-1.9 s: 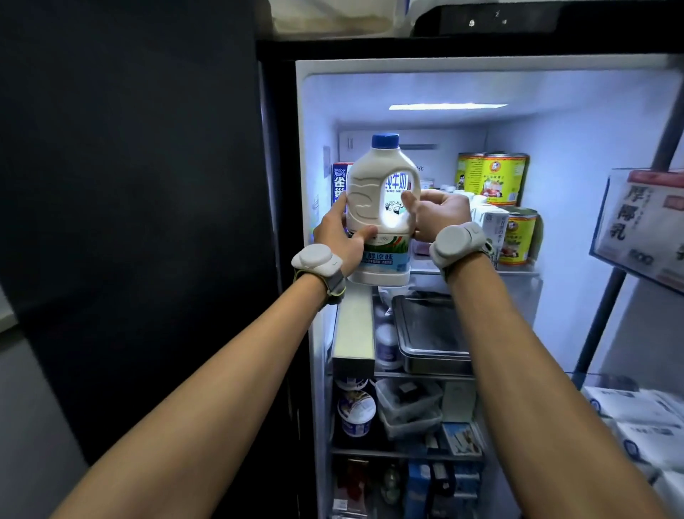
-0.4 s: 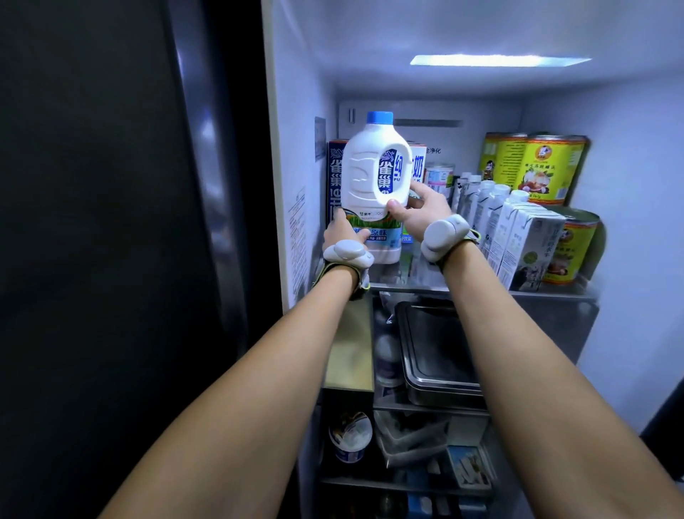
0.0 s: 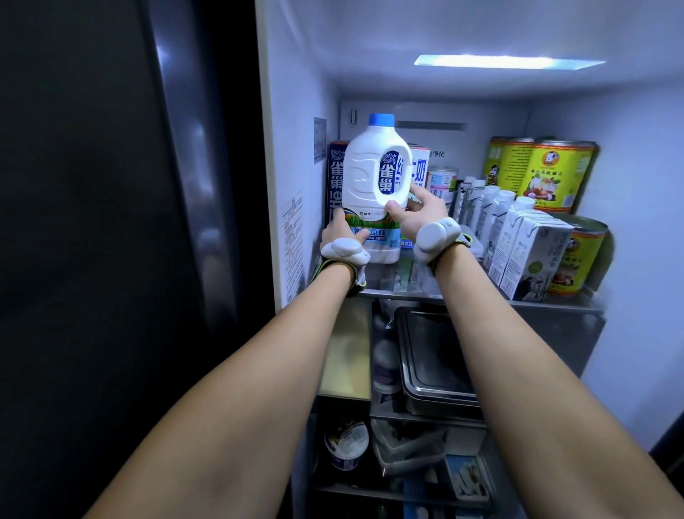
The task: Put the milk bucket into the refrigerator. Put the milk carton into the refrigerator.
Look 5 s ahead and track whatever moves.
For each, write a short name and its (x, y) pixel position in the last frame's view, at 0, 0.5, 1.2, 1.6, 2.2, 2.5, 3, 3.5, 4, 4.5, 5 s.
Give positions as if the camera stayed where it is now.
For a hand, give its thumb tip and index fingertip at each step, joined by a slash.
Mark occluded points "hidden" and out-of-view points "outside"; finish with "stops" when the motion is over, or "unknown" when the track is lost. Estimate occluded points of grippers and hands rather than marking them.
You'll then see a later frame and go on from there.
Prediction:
left hand: (362, 232)/(344, 221) (332, 283)/(326, 263) outside unknown
right hand: (389, 207)/(397, 193) (401, 246)/(399, 251) outside unknown

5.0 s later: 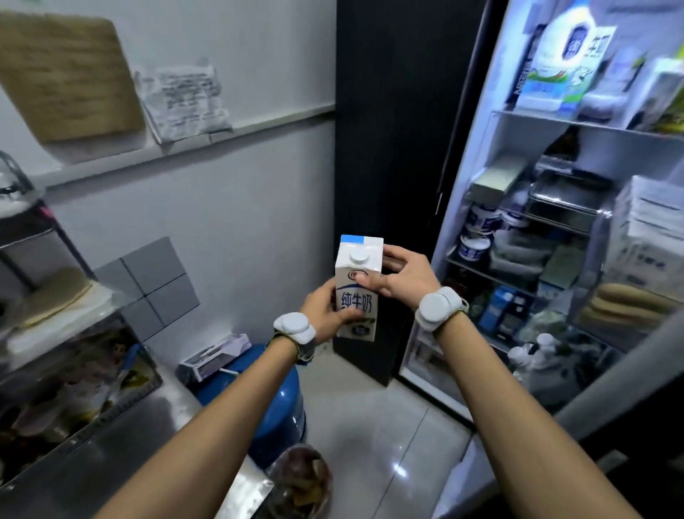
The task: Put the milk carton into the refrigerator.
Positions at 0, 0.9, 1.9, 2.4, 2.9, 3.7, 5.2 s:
white and blue milk carton: (358, 288) (447, 178) (526, 65) (534, 53) (534, 54) (534, 54) (525, 62)
left hand: (365, 311)/(357, 282) (447, 202)/(438, 190) (533, 107)/(508, 92) (539, 90)/(516, 80) (540, 85)/(516, 76) (535, 84)/(516, 74) (370, 188)/(372, 189)
right hand: (360, 279)/(374, 249) (449, 167)/(464, 152) (529, 57)/(551, 42) (536, 43)/(554, 31) (537, 63)/(553, 52) (537, 60)/(550, 57) (415, 176)/(410, 182)

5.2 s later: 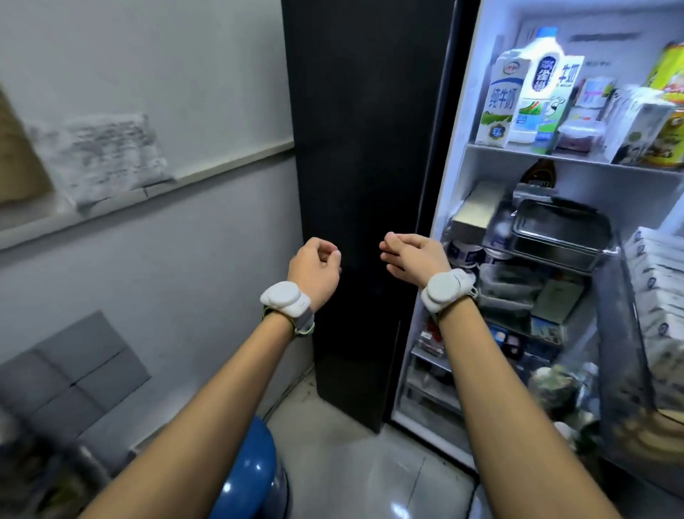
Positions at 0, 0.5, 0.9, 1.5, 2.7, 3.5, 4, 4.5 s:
white and blue milk carton: hidden outside outside outside outside outside (279, 417) (398, 312)
left hand: (333, 255)/(336, 256) (195, 415)/(196, 411) outside unknown
right hand: (386, 237)/(381, 243) (259, 365)/(257, 370) outside outside outside outside (265, 443)/(295, 365) (402, 307)/(420, 266)

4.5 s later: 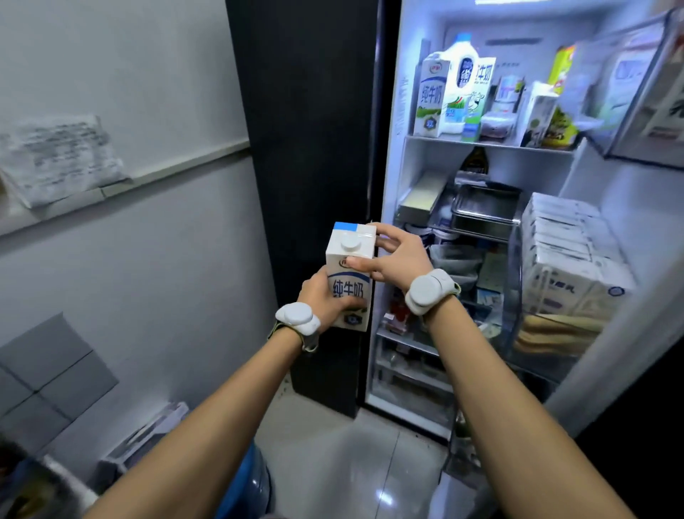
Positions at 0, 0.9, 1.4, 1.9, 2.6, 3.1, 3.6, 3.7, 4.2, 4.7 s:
white and blue milk carton: (349, 276) (405, 156) (436, 110) (450, 96) (463, 95) stops
left hand: (366, 304)/(351, 277) (410, 171)/(401, 159) (440, 126)/(431, 118) (455, 109)/(444, 103) (459, 116)/(440, 115) (462, 113)/(442, 114) (451, 114)/(440, 120) (446, 110)/(437, 117) (409, 116)/(406, 122) (377, 141)/(374, 145)
right hand: (348, 264)/(362, 232) (403, 134)/(419, 111) (436, 89)/(455, 66) (452, 73)/(466, 54) (467, 61)/(483, 57) (468, 71)/(485, 71) (472, 79)/(476, 84) (474, 84)/(475, 87) (451, 116)/(447, 112) (417, 137)/(411, 139)

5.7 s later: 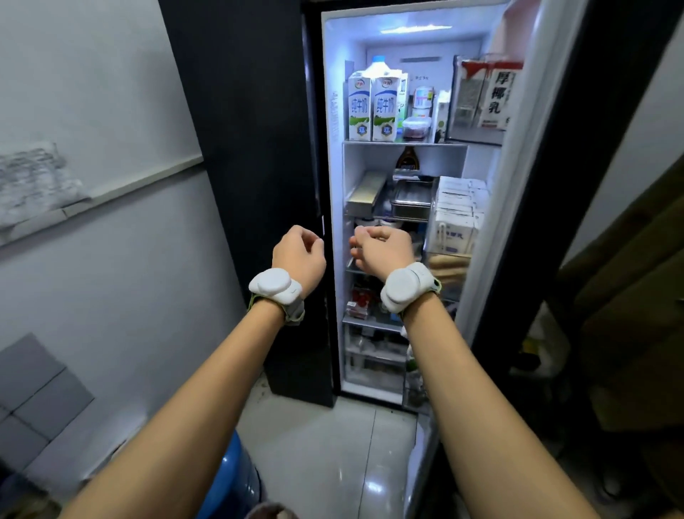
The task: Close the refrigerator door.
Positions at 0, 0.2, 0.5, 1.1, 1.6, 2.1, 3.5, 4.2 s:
black refrigerator door with shelves: (518, 225) (518, 225) (518, 225) (497, 253) (448, 251) (410, 242) (424, 215) (431, 217)
left hand: (321, 243)/(321, 246) (349, 275)/(348, 278) (413, 309)/(407, 313) (489, 356)/(483, 356) (470, 370)/(450, 357) (412, 316)/(397, 329) (339, 238)/(338, 236) (341, 229)/(342, 228)
right hand: (362, 232)/(357, 238) (397, 252)/(393, 261) (513, 264)/(492, 288) (503, 262)/(556, 248) (456, 248)/(500, 239) (419, 224)/(423, 239) (361, 204)/(359, 226) (362, 198)/(358, 222)

